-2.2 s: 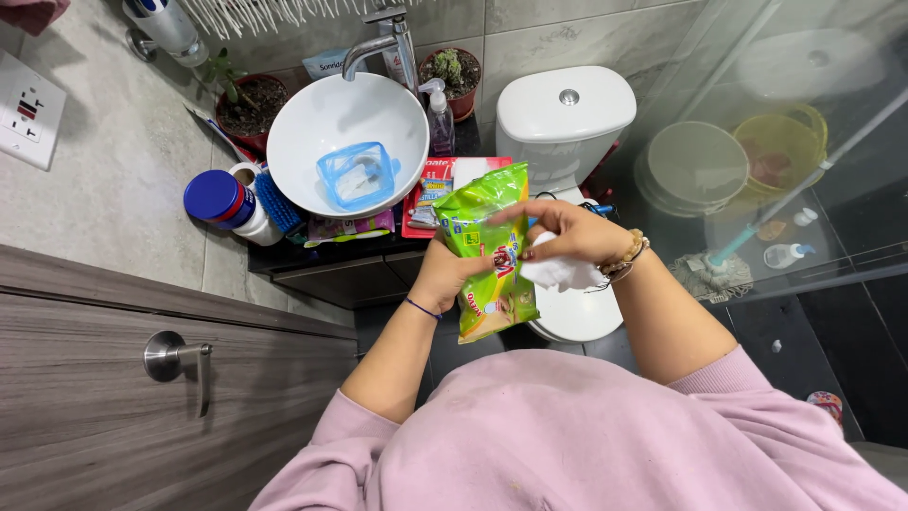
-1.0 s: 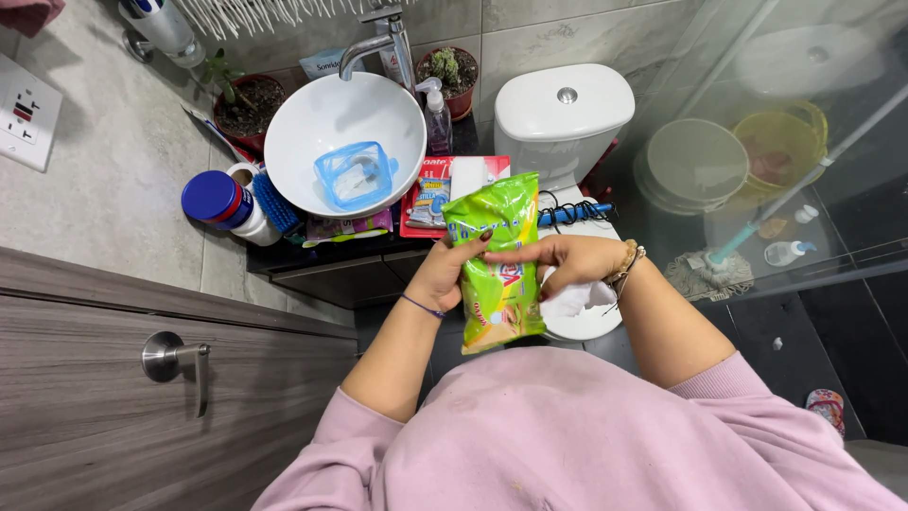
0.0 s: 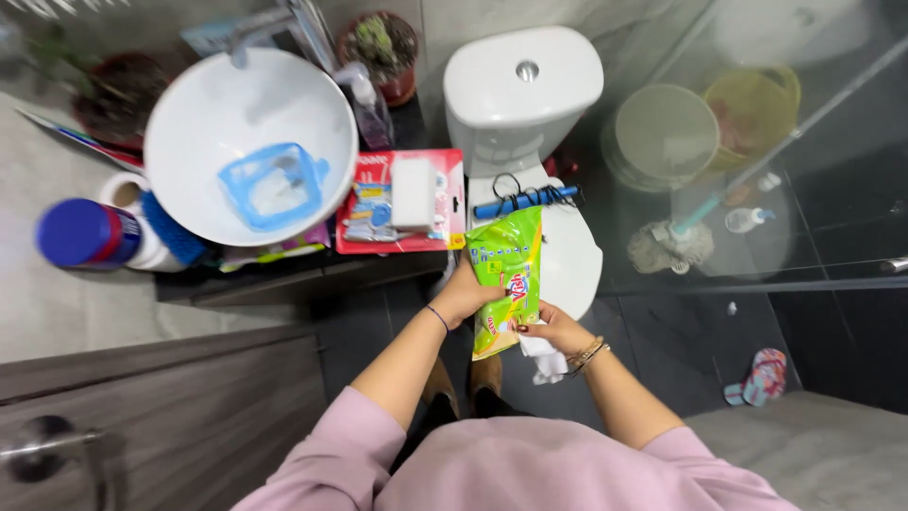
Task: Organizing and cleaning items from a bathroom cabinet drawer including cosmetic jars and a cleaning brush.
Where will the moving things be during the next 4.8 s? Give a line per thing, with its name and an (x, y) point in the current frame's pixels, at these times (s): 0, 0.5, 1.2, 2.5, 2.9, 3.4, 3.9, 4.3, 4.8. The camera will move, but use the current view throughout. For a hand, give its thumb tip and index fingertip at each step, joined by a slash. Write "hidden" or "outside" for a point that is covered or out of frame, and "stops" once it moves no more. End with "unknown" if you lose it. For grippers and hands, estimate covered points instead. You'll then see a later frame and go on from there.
green wet wipes pack: (505, 280) (547, 253) (543, 282) stops
white wet wipe: (543, 355) (530, 305) (455, 294) (295, 365) (319, 371) (333, 367) (360, 366) (367, 376) (374, 382)
wood-front white drawer: hidden hidden hidden (377, 291) (377, 291) (377, 291) (369, 297) (377, 311) (379, 337)
left hand: (504, 286)/(491, 250) (463, 306)/(453, 285) (411, 308)/(405, 291) (224, 377)/(242, 361) (305, 376)/(295, 362) (325, 376)/(315, 359) (346, 380)/(336, 367) (357, 388)/(346, 374) (365, 393)/(353, 376)
right hand: (519, 329)/(511, 306) (536, 268)/(526, 271) (452, 278)/(442, 262) (327, 338)/(325, 345) (372, 323)/(371, 317) (439, 288)/(444, 281) (440, 296)/(447, 274) (454, 313)/(457, 302) (463, 371)/(463, 367)

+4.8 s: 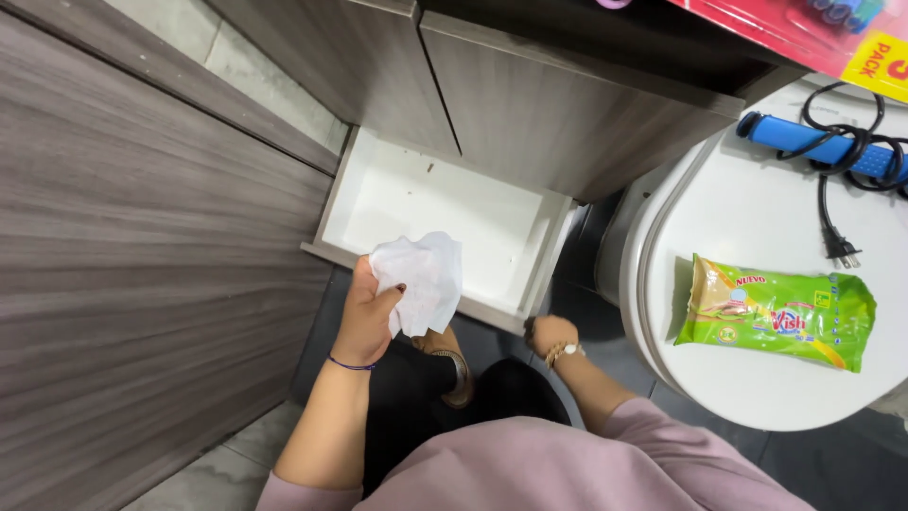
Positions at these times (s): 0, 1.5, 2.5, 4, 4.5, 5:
white wet wipe: (418, 281) (746, 288) stops
blue hair straightener with black cord: (830, 148) (830, 148) (789, 218) (362, 198) (343, 185) (323, 178)
left hand: (399, 289)/(394, 254) (695, 252)/(727, 207) (546, 254)/(564, 225) (399, 268)/(356, 231) (363, 276)/(336, 231) (358, 273)/(332, 232)
right hand: (529, 336)/(530, 330) (855, 304)/outside (746, 225)/(762, 189) (371, 228)/(367, 226) (341, 190)/(377, 177) (333, 203)/(380, 173)

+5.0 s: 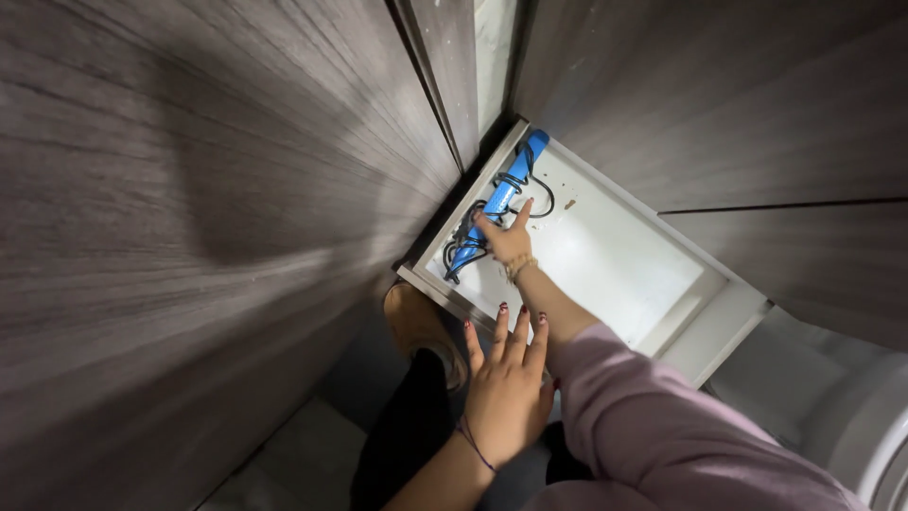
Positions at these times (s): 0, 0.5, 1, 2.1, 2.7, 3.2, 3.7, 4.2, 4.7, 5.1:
blue hair straightener with black cord: (497, 203) (572, 405) stops
blue jar with red band: hidden hidden hidden hidden hidden hidden hidden (810, 435) outside outside
left hand: (554, 385)/(540, 320) (546, 378)/(547, 323) (550, 364)/(539, 311) (804, 353)/(903, 275) unknown
right hand: (476, 222)/(531, 206) (469, 248)/(517, 209) (567, 315)/(597, 261) outside unknown

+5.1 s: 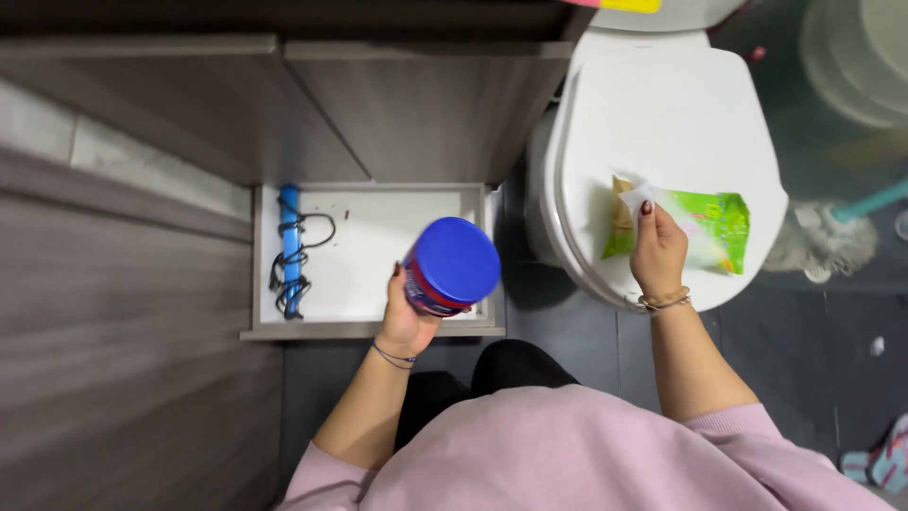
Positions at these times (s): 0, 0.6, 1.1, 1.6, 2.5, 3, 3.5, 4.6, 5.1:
white wet wipe: (672, 224) (365, 328) (361, 339) (340, 400) (331, 401) (389, 342) (378, 349) (379, 382) (384, 283)
blue jar with red band: (450, 267) (392, 298) (398, 298) (378, 287) (382, 297) (385, 320) (407, 345) (407, 373) (408, 311)
left hand: (393, 260)/(441, 243) (363, 274)/(396, 248) (357, 281)/(394, 256) (349, 287)/(409, 262) (360, 330)/(355, 275) (393, 352)/(352, 283) (416, 377)/(368, 326) (348, 446)/(303, 280) (452, 362)/(433, 333)
right hand: (634, 213)/(633, 201) (435, 322)/(404, 274) (440, 334)/(405, 288) (432, 392)/(397, 341) (402, 341)/(443, 280) (430, 258)/(410, 228) (430, 263)/(395, 229) (469, 292)/(385, 278) (451, 264)/(408, 269)

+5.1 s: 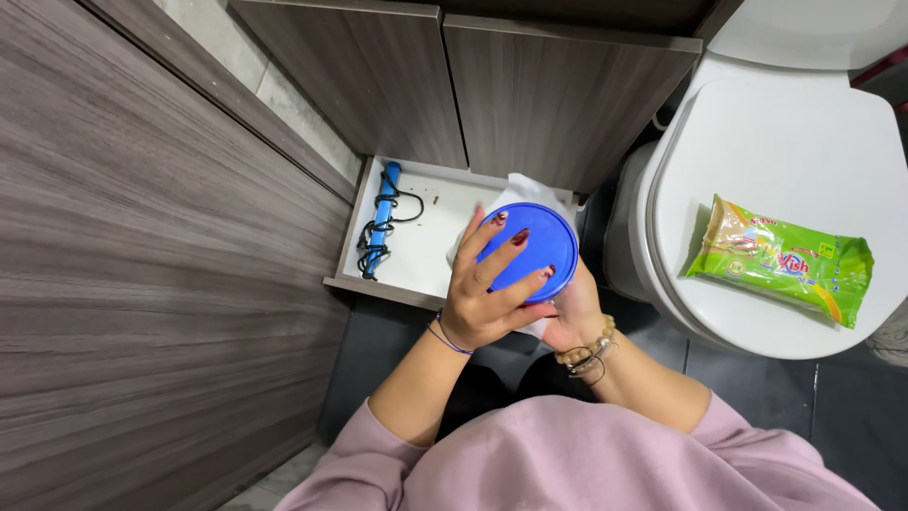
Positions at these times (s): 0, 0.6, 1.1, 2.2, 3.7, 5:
white wet wipe: (535, 202) (556, 255) (577, 251) (569, 203) (603, 215) (566, 196)
blue jar with red band: (525, 254) (501, 243) (527, 264) (553, 250) (559, 265) (555, 260)
left hand: (554, 313)/(546, 277) (538, 279)/(412, 211) (545, 314)/(480, 209) (553, 318)/(479, 226) (536, 328)/(500, 240) (574, 312)/(515, 236)
right hand: (563, 233)/(521, 228) (563, 247)/(538, 252) (588, 257)/(565, 207) (589, 229)/(546, 210) (627, 240)/(584, 206) (601, 230)/(553, 221)

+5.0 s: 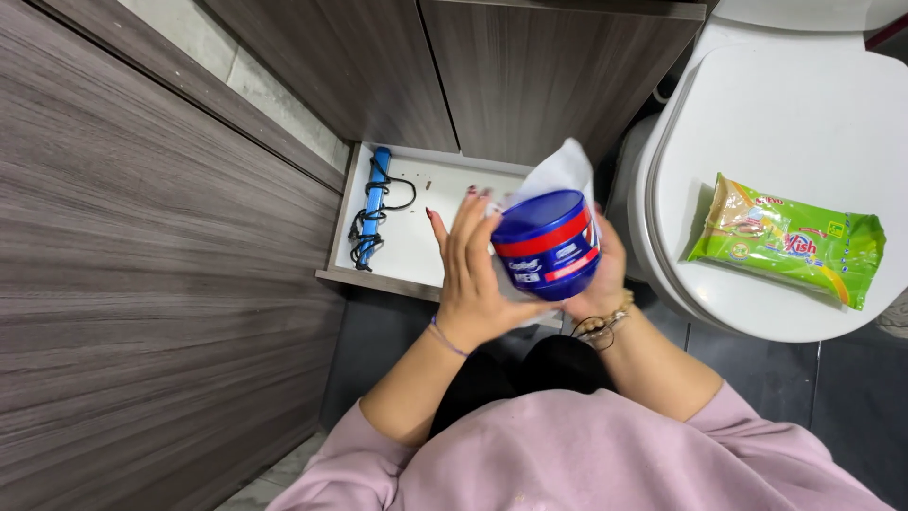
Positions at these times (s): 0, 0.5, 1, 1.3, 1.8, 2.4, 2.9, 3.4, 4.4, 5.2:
white wet wipe: (559, 177) (552, 188) (563, 177) (542, 209) (560, 303) (535, 264) (508, 225) (499, 206) (476, 91) (472, 96)
blue jar with red band: (548, 246) (541, 258) (544, 234) (533, 248) (533, 266) (545, 280) (504, 270) (434, 208) (419, 144) (403, 133)
left hand: (567, 299)/(503, 223) (558, 296)/(521, 254) (566, 293)/(508, 204) (545, 287)/(524, 233) (529, 334)/(551, 295) (563, 313)/(510, 241) (527, 294)/(483, 232) (461, 235)/(412, 191) (440, 165)/(400, 140) (439, 181)/(404, 152)
right hand: (596, 212)/(547, 205) (585, 225)/(537, 197) (587, 216)/(555, 187) (560, 230)/(545, 194) (547, 237)/(519, 246) (550, 244)/(525, 244) (520, 261)/(510, 212) (519, 219)/(505, 200) (502, 82)/(483, 65) (505, 86)/(481, 72)

